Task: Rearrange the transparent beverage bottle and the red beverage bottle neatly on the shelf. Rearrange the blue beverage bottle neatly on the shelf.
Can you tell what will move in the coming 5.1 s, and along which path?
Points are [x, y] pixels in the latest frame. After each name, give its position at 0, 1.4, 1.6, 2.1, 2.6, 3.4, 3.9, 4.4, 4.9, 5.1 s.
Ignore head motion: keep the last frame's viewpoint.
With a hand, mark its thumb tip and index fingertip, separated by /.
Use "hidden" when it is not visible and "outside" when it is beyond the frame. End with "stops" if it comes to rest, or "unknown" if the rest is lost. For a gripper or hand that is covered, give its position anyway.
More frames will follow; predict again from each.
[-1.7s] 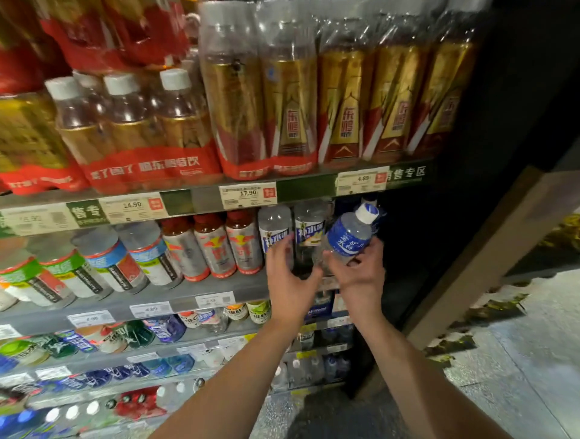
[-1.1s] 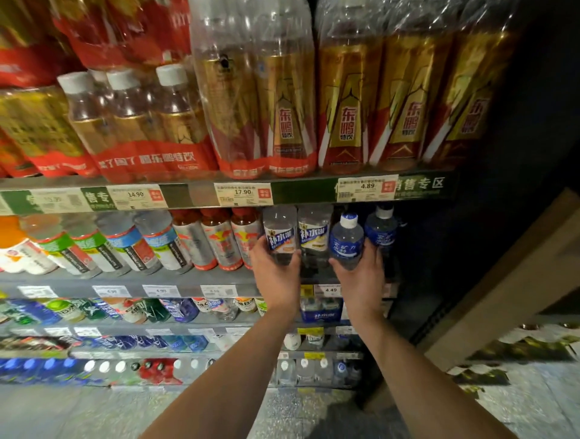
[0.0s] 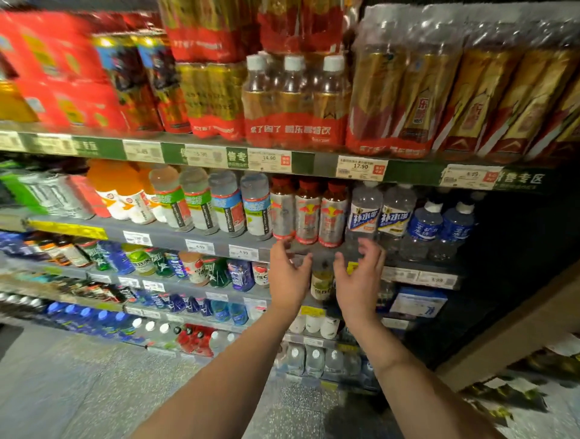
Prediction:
clear bottle with blue and pink label: [277, 280] [277, 280] [277, 280] [277, 274] [275, 274] [255, 288] [231, 284] [255, 286] [299, 283] [312, 281]
yellow drink bottle with lime label: [322, 282] [322, 282] [322, 282] [320, 282] [317, 280] [303, 294] [279, 273] [276, 277] stops
left hand: [309, 253]/[292, 239] [271, 302]/[257, 290] [281, 302]/[266, 290] [291, 279]/[267, 269] [286, 278]/[265, 268] [264, 297]/[247, 287] [238, 295]/[225, 291] [262, 298]/[248, 289] [309, 295]/[292, 286] [323, 289]/[307, 282]
right hand: [338, 255]/[358, 242] [302, 296]/[319, 297] [307, 288]/[327, 287] [306, 283]/[330, 284] [305, 279]/[332, 282] [282, 295]/[305, 298] [267, 285]/[284, 281] [286, 296]/[296, 289] [322, 302]/[325, 298] [323, 306]/[326, 291]

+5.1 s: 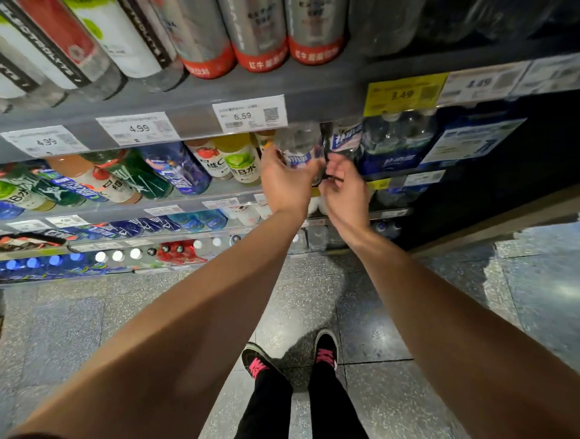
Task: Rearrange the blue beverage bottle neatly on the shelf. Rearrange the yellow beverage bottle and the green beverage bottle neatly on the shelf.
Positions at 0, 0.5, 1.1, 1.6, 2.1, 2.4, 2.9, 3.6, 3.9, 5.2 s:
clear bottle with blue and pink label: [300, 149] [310, 149] [317, 153] [317, 153] [317, 153] [317, 153] [317, 153] hidden hidden hidden
blue bottle with blue cap: [177, 167] [177, 167] [177, 167] [179, 164] [182, 161] [174, 173] [103, 209] [71, 219] [69, 221] outside
yellow drink bottle with lime label: [18, 195] [18, 195] [18, 195] [18, 195] [18, 195] [18, 195] [18, 195] [6, 184] [6, 185] outside
left hand: [321, 159]/[293, 153] [311, 166]/[296, 153] [204, 197]/[188, 192] [116, 211]/[94, 202] [99, 207]/[77, 199] [59, 218]/[40, 215] [6, 224]/outside [26, 194]/[1, 183] [25, 196]/[1, 188] outside
right hand: [325, 184]/[327, 160] [328, 174]/[327, 153] [259, 193]/[260, 180] [154, 178]/[188, 160] [148, 168]/[195, 149] [140, 189]/[182, 170] [65, 226]/[104, 207] [30, 234]/[77, 214] [24, 236]/[78, 217] outside

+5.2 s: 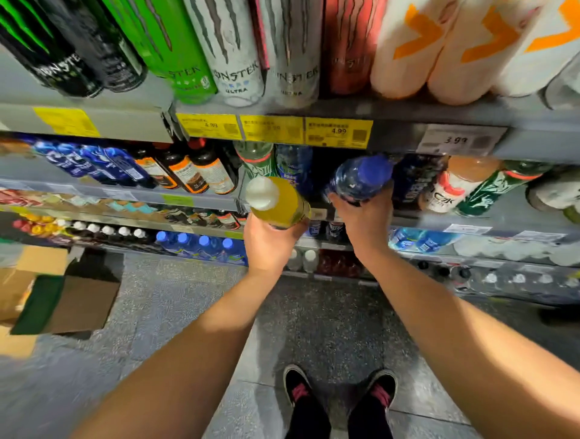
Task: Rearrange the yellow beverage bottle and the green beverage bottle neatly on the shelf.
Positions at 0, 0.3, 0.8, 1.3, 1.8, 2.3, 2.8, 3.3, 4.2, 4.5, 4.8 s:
blue bottle with blue cap: [358, 179] [344, 169] [339, 167] [338, 168] [332, 175] stops
yellow drink bottle with lime label: [278, 203] [263, 205] [245, 204] [245, 207] [214, 209] [179, 215] [185, 219] [249, 216] [543, 220] [568, 201] [558, 186]
green-label bottle with white cap: [257, 159] [257, 159] [257, 159] [257, 159] [257, 159] [255, 163] [253, 177] [323, 212] outside outside outside
left hand: [306, 216]/[280, 203] [293, 220]/[263, 202] [274, 219]/[252, 207] [277, 223]/[253, 211] [248, 219]/[226, 214] [213, 225]/[195, 219] [220, 228]/[201, 223] [284, 233]/[263, 222] [566, 245]/[531, 232] outside/[557, 212] [568, 211]/[536, 191]
right hand: [327, 194]/[365, 171] [320, 183]/[353, 168] [319, 173]/[350, 162] [317, 179]/[346, 167] [260, 200]/[277, 186] [236, 178]/[276, 167] [234, 190]/[263, 171] [297, 224]/[315, 210] outside outside outside

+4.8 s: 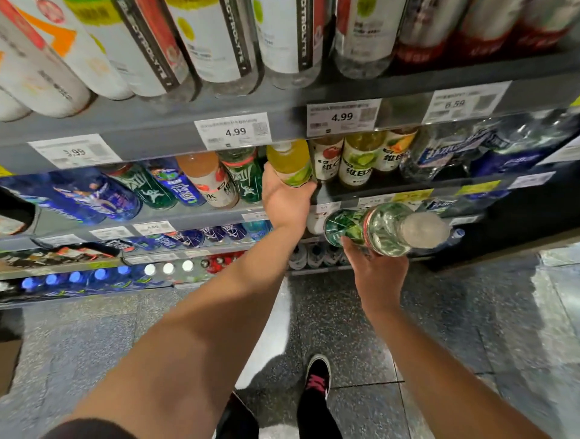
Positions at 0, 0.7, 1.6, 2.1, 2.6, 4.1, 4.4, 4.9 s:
green-label bottle with white cap: [382, 229] [333, 217] [302, 230] [310, 230] [284, 215] [232, 175] stops
peach-orange drink bottle with white cap: [209, 179] [209, 179] [211, 173] [212, 174] [183, 195] [110, 209] [90, 214] [73, 218]
left hand: [312, 183]/[285, 170] [249, 201]/[233, 194] [234, 183]/[204, 177] [236, 184]/[200, 174] [211, 202]/[179, 196] [141, 224]/[117, 213] [120, 227]/[102, 216] [115, 233]/[80, 223]
right hand: [342, 236]/[359, 234] [296, 229]/[324, 201] [270, 244]/[281, 217] [273, 246]/[279, 237] [238, 231]/[264, 213] [161, 203]/[182, 195] [160, 190]/[194, 174] [159, 185]/[192, 173]

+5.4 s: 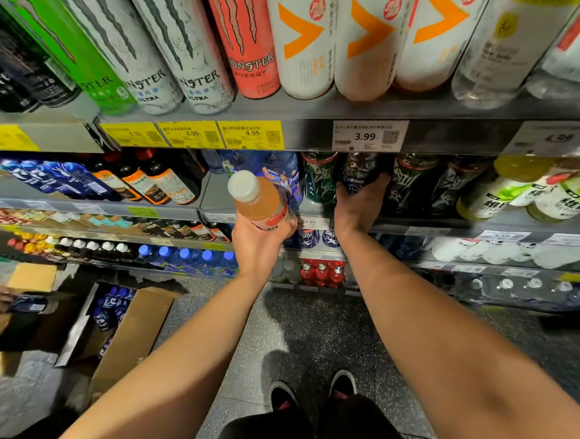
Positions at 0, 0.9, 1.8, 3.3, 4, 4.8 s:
peach-orange drink bottle with white cap: [261, 203] [172, 215] [140, 205] [348, 207] [309, 212] [288, 216]
blue bottle with blue cap: [361, 172] [239, 198] [207, 174] [205, 180] stops
green-label bottle with white cap: [455, 185] [455, 185] [455, 185] [452, 183] [438, 206] [362, 181]
left hand: [291, 222]/[267, 210] [196, 227]/[180, 214] [166, 222]/[139, 203] [383, 229]/[356, 213] [343, 233]/[315, 217] [318, 235]/[293, 218]
right hand: [337, 184]/[379, 173] [208, 214]/[245, 197] [194, 190]/[218, 176] [426, 187]/[476, 179] [389, 211]/[403, 219] [340, 194]/[374, 178]

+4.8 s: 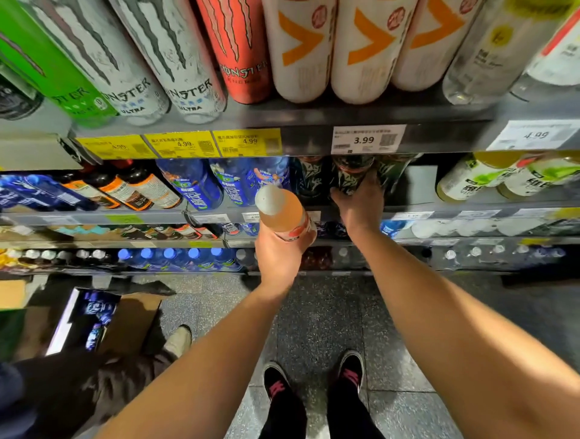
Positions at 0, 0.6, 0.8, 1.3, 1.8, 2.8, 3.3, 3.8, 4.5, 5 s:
yellow drink bottle with lime label: [473, 176] [473, 176] [473, 176] [473, 176] [478, 173] [538, 186] [482, 186] [449, 170] [437, 169] [434, 172]
peach-orange drink bottle with white cap: [284, 215] [355, 205] [400, 195] [434, 172] [431, 171] [466, 169] [479, 167] [495, 164] [480, 167] [495, 171]
left hand: [315, 231]/[288, 216] [386, 236]/[362, 212] [429, 224]/[406, 199] [459, 192]/[432, 167] [449, 190]/[426, 169] [479, 192]/[455, 171] [486, 202]/[474, 177] [464, 183]/[446, 167] [450, 179]/[432, 166] [445, 188]/[423, 169]
right hand: [331, 187]/[362, 169] [413, 221]/[435, 206] [451, 217]/[476, 202] [474, 198]/[482, 186] [458, 184]/[498, 166] [506, 194]/[541, 185] [465, 203]/[485, 186] [453, 195]/[468, 176] [458, 168]/[495, 162] [463, 176]/[497, 166]

